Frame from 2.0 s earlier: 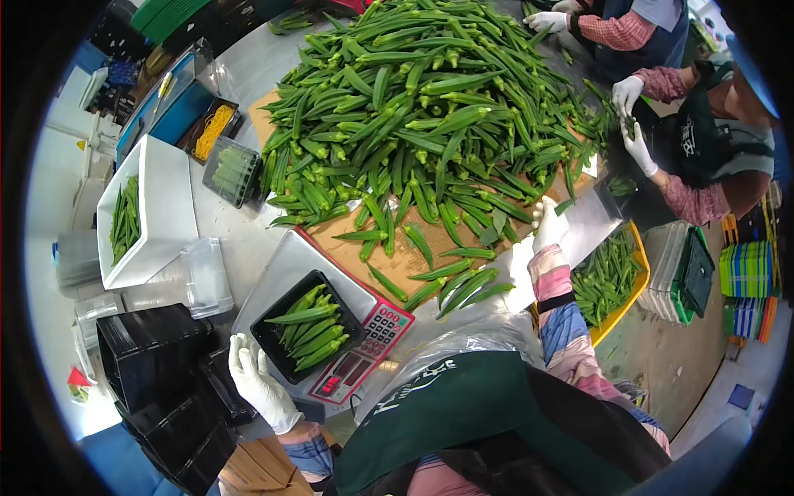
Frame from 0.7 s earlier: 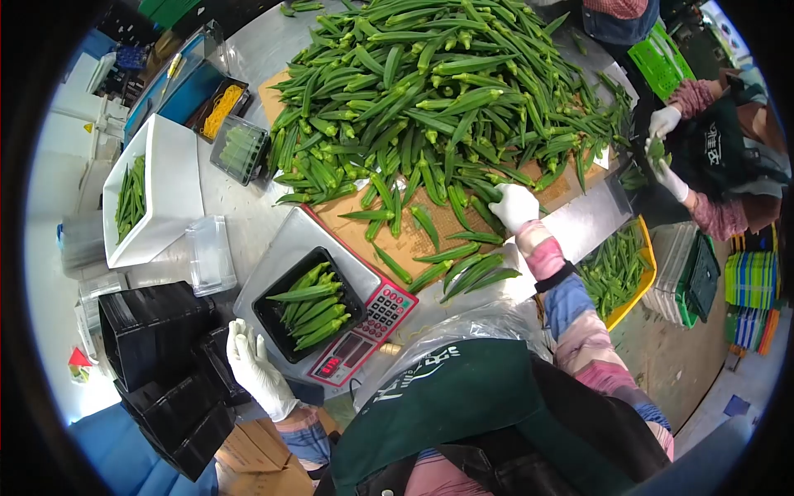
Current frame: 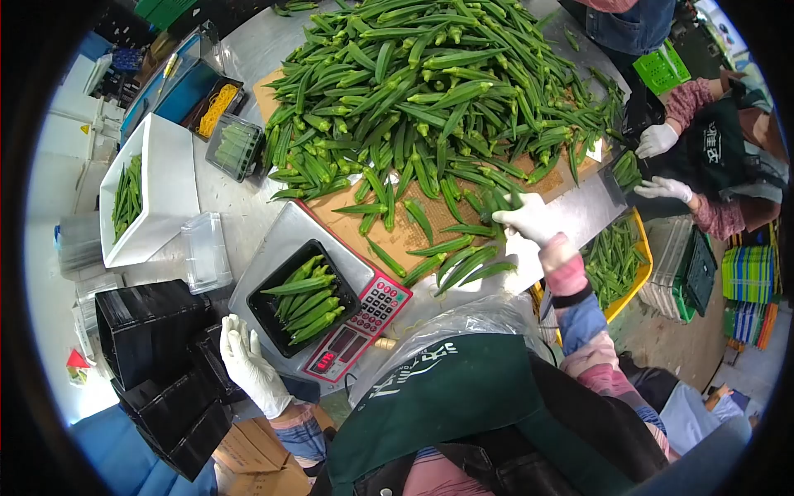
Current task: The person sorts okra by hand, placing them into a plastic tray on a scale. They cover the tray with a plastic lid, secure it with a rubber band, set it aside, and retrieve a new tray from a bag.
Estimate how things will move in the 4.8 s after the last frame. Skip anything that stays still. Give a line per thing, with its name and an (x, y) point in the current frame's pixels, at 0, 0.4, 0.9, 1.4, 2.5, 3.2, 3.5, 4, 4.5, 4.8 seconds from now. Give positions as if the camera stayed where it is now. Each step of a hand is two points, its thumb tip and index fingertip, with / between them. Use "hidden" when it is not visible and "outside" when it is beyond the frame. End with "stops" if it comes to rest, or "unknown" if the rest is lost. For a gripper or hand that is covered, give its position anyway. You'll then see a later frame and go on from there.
small bunch of okra pods: (502, 202) (505, 200) (540, 242) (356, 245) (301, 286) (301, 286) (301, 286) (301, 286) hidden hidden
left hand: (230, 334)/(225, 318) (250, 317)/(241, 294) (270, 312)/(267, 290) (216, 358)/(211, 342) (199, 378)/(196, 364) (216, 263)/(214, 267) (220, 260)/(219, 264) (221, 256)/(221, 261) (221, 244)/(225, 243) (212, 261)/(197, 245)
right hand: (494, 215)/(495, 210) (506, 194)/(492, 193) (537, 238)/(538, 243) (343, 279)/(329, 255) (319, 328)/(296, 317) (342, 317)/(316, 315) (402, 297)/(390, 287) (359, 307)/(342, 302) (325, 301)/(312, 292) (326, 299)/(316, 293)

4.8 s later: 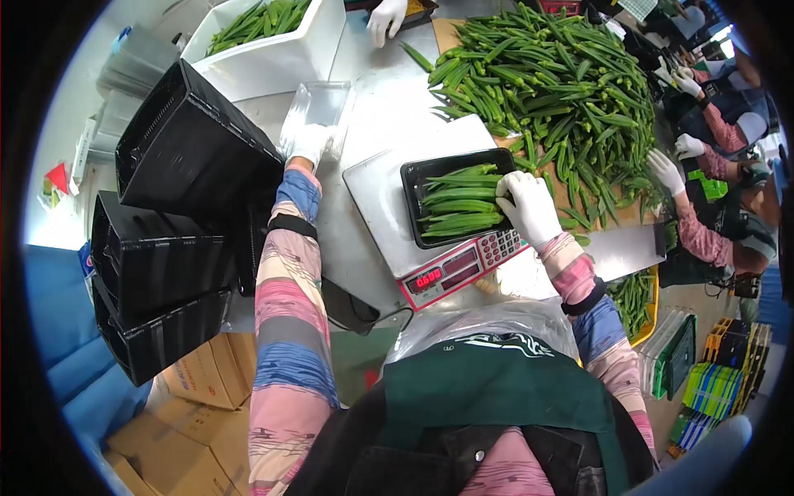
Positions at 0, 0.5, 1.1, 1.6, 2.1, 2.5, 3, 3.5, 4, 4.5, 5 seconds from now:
green okra pod: (469, 182) (627, 270) hidden hidden hidden hidden hidden hidden hidden hidden hidden
green okra pod: hidden hidden hidden (610, 59) (597, 112) (486, 192) (465, 195) stops
left hand: (332, 127)/(321, 105) (336, 122)/(323, 99) (330, 105)/(320, 96) (332, 92)/(322, 84) (461, 111)/(459, 99) (494, 170)/(492, 153) (356, 113)/(357, 108) (381, 123)/(378, 127) (370, 109)/(371, 118) (379, 120)/(372, 130) (377, 113)/(377, 124)
right hand: (500, 202)/(501, 191) (636, 292)/(639, 290) (616, 156)/(615, 152) (609, 57)/(611, 55) (618, 123)/(597, 120) (514, 196)/(512, 182) (545, 219)/(537, 215) (557, 208)/(551, 206) stops

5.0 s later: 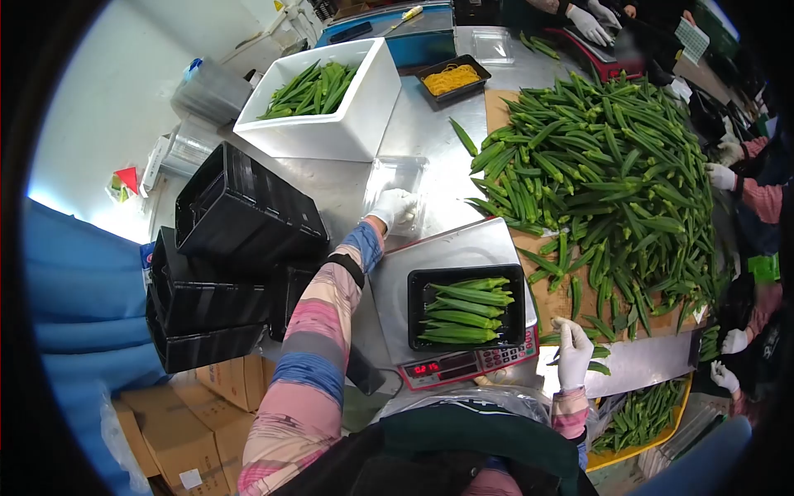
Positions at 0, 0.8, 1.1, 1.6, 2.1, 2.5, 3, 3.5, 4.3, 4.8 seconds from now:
clear plastic lid: (396, 195) (393, 192) (389, 180) (353, 185) (480, 304) (557, 342) (556, 483) (616, 427) (571, 420) (477, 379)
left hand: (416, 197)/(416, 208) (413, 197)/(413, 200) (387, 176)/(382, 175) (340, 159)/(331, 160) (430, 221)/(439, 218) (476, 299)/(493, 262) (538, 396)/(563, 364) (554, 412)/(560, 378) (514, 415)/(541, 372) (390, 353)/(416, 340)
right hand: (565, 325)/(558, 322) (566, 323)/(560, 320) (591, 312)/(586, 309) (562, 269)/(560, 260) (568, 217)/(548, 213) (657, 313)/(624, 297) (575, 430)/(574, 417) (612, 411)/(608, 405) (606, 405)/(607, 399) (549, 367)/(540, 353)

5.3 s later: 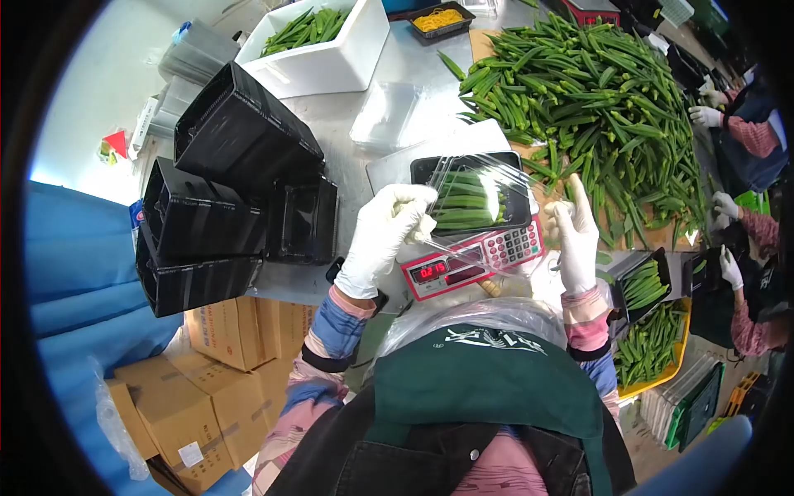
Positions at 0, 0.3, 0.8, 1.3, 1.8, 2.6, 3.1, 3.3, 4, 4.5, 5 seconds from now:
clear plastic lid: (479, 205) (471, 194) (470, 192) (475, 189) (470, 191) (470, 189) (472, 191) (474, 188) (476, 193) (478, 189) (483, 191)
left hand: (422, 205)/(427, 196) (430, 206)/(409, 170) (437, 200)/(411, 161) (460, 197)/(432, 149) (415, 227)/(410, 209) (414, 225)/(419, 214) (414, 223)/(414, 212) (407, 168)/(415, 162) (414, 165)/(422, 165) (423, 230)/(422, 223) (429, 233)/(434, 229)
right hand: (558, 204)/(569, 179) (524, 156)/(529, 138) (508, 150)/(504, 144) (509, 151)/(501, 145) (527, 216)/(526, 210) (535, 214)/(528, 211) (546, 201)/(535, 200) (528, 151)/(520, 152) (524, 152)/(522, 161) (538, 219)/(530, 216) (547, 216)/(539, 210)

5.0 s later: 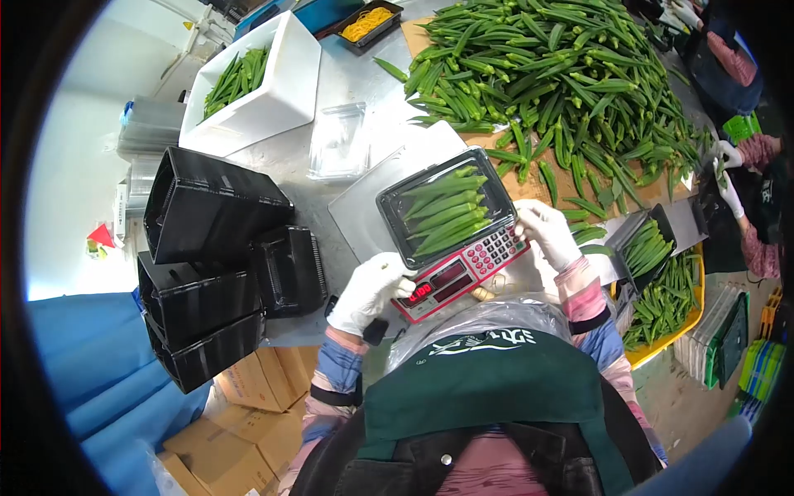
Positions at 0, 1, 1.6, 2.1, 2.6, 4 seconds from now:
black plastic tray of okra: (445, 208) (445, 207) (430, 239) (451, 254) (457, 262) (397, 74)
clear plastic lid: (445, 207) (445, 207) (433, 240) (458, 259) (463, 268) (398, 69)
left hand: (399, 267)/(405, 260) (395, 208)/(379, 189) (404, 273)/(410, 264) (420, 290)/(433, 273) (417, 290)/(438, 268) (372, 73)/(379, 71)
right hand: (519, 216)/(511, 209) (503, 211)/(505, 199) (530, 259)/(529, 257) (523, 267)/(519, 253) (506, 248)/(503, 242) (644, 233)/(651, 223)

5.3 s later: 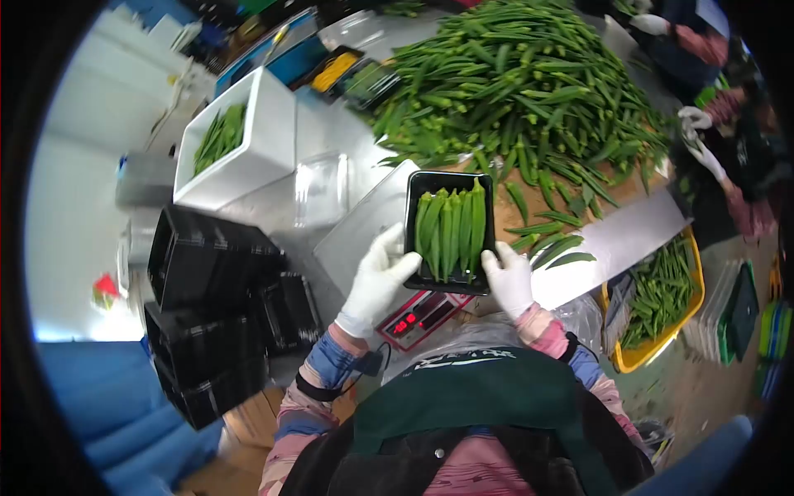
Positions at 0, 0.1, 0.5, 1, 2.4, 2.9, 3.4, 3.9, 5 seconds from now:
black plastic tray of okra: (449, 232) (425, 241) (406, 242) stops
green okra pod: hidden hidden hidden hidden (613, 157) (613, 159) (427, 221) (397, 247) (385, 218)
left hand: (417, 254)/(408, 225) (372, 255)/(357, 236) (276, 301)/(268, 292) (345, 288)/(328, 274) (358, 259)/(341, 244) (351, 256)/(335, 242) (350, 270)/(331, 255) (394, 261)/(389, 235) (347, 259)/(339, 248)
right hand: (483, 253)/(490, 247) (448, 282)/(457, 267) (487, 287)/(485, 278) (490, 300)/(489, 290) (597, 161)/(600, 165) (612, 169)/(599, 154) (454, 238)/(445, 215) (416, 271)/(409, 252) (418, 217)/(416, 208)

